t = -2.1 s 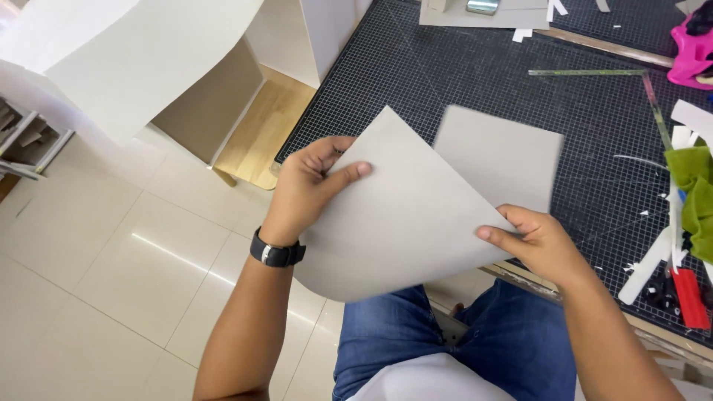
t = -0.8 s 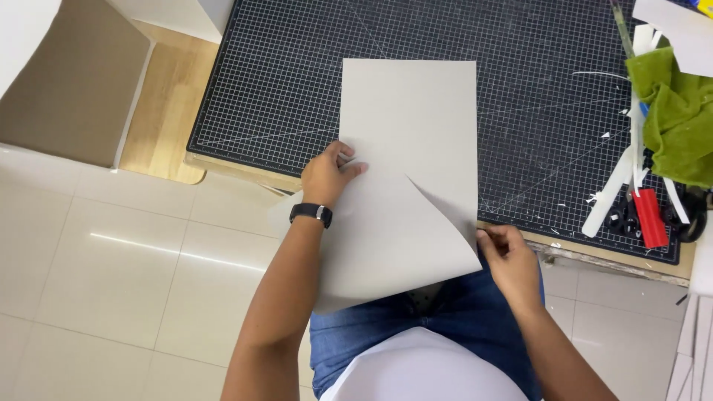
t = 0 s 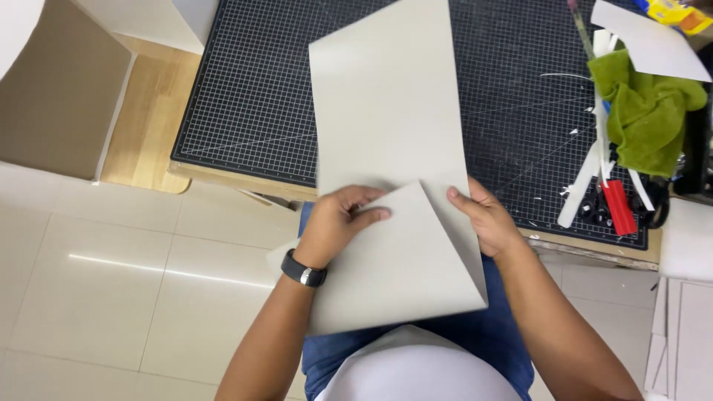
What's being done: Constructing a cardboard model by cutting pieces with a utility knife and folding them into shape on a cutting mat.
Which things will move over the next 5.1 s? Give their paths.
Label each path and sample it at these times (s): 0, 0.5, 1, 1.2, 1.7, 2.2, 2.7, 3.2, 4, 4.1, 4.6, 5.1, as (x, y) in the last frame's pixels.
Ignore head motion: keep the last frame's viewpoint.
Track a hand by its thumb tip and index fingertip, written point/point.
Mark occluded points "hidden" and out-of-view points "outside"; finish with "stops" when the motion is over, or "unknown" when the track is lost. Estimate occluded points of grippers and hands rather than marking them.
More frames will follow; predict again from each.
long grey cardboard sheet: (390, 178) (436, 196) (445, 198) (445, 196) (434, 131) (397, 120) (398, 127) (382, 141) (377, 139) (378, 136) (375, 145) (393, 132)
left hand: (392, 216)/(387, 195) (441, 188)/(443, 155) (452, 193)/(454, 162) (454, 226)/(457, 193) (263, 171)/(275, 178) (205, 157)/(212, 147) (204, 181)/(208, 164) (229, 193)/(231, 176) (418, 185)/(407, 178) (423, 188)/(410, 181) (420, 196)/(406, 188) (397, 181)/(389, 149)
right hand: (447, 193)/(442, 175) (519, 179)/(515, 151) (526, 185)/(521, 158) (540, 175)/(541, 146) (548, 164)/(563, 155) (510, 160)/(506, 164) (553, 153)/(576, 143) (448, 190)/(430, 174) (425, 206)/(425, 208) (430, 205)/(425, 197) (436, 215)/(435, 221) (550, 143)/(543, 147)

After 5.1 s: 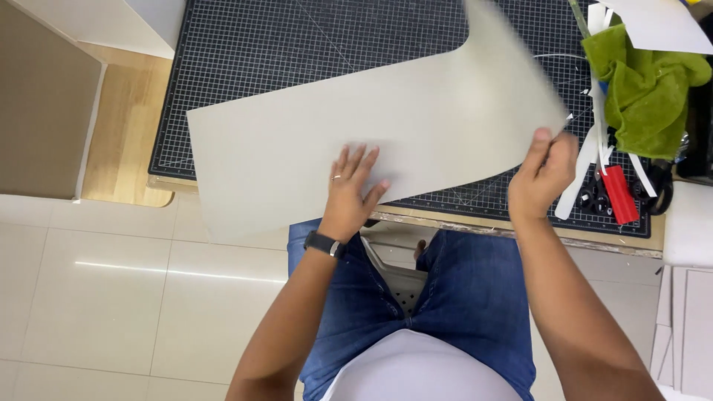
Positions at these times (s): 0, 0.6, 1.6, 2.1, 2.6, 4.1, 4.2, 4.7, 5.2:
long grey cardboard sheet: (379, 134) (393, 129) (384, 135) (390, 147) (393, 171) (389, 173) (390, 174) (379, 170) (381, 167)
left hand: (387, 185)/(375, 152) (379, 194)/(383, 167) (477, 230)/(473, 181) (483, 206)/(487, 190) (420, 238)/(421, 223) (406, 248)/(399, 240) (406, 249)/(401, 240) (396, 241)/(393, 231) (394, 239)/(389, 229)
right hand: (546, 137)/(538, 141) (557, 135)/(568, 132) (532, 206)/(546, 200) (561, 208)/(556, 194) (496, 200)/(502, 144) (495, 232)/(516, 198) (499, 226)/(512, 204) (562, 206)/(563, 196) (544, 204)/(544, 196)

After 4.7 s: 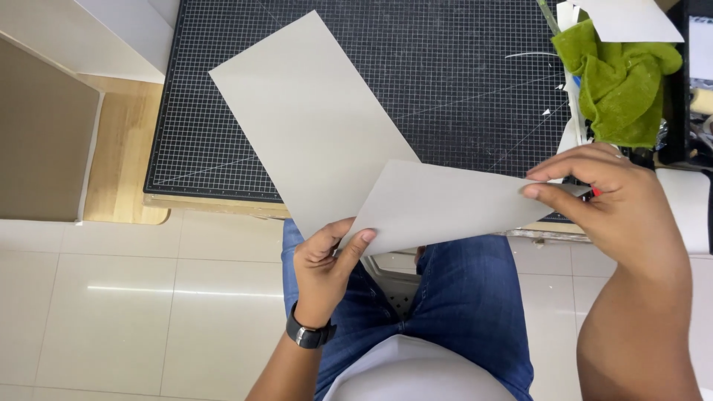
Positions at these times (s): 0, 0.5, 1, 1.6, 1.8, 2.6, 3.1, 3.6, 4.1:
long grey cardboard sheet: (350, 169) (352, 167) (352, 178) (350, 176) (349, 175) (342, 170) (352, 176) (363, 181) (365, 183)
left hand: (370, 237)/(367, 227) (369, 236)/(364, 226) (404, 261)/(401, 250) (392, 255)/(387, 247) (385, 253)/(380, 244) (366, 236)/(358, 231) (383, 251)/(383, 241) (415, 284)/(424, 266) (409, 284)/(427, 276)
right hand: (527, 193)/(527, 184) (510, 193)/(510, 185) (478, 240)/(484, 230) (499, 237)/(502, 223) (485, 234)/(484, 221) (535, 217)/(533, 212) (528, 235)/(526, 226) (499, 272)/(494, 274) (545, 260)/(531, 251)

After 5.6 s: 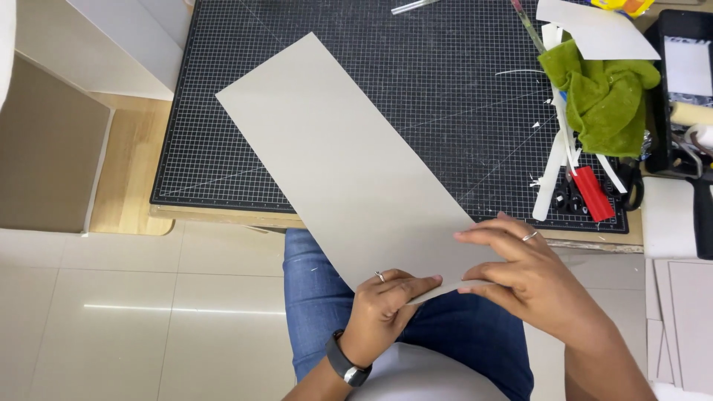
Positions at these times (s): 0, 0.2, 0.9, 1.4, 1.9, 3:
long grey cardboard sheet: (359, 187) (360, 188) (359, 188) (359, 188) (366, 180) (418, 129)
left hand: (425, 296)/(438, 280) (421, 296)/(439, 281) (423, 294)/(438, 281) (421, 294)/(435, 278) (408, 276)/(417, 254) (376, 195)/(372, 166)
right hand: (469, 285)/(467, 284) (497, 275)/(465, 279) (480, 281)/(463, 280) (472, 278)/(487, 277) (593, 245)/(586, 222) outside

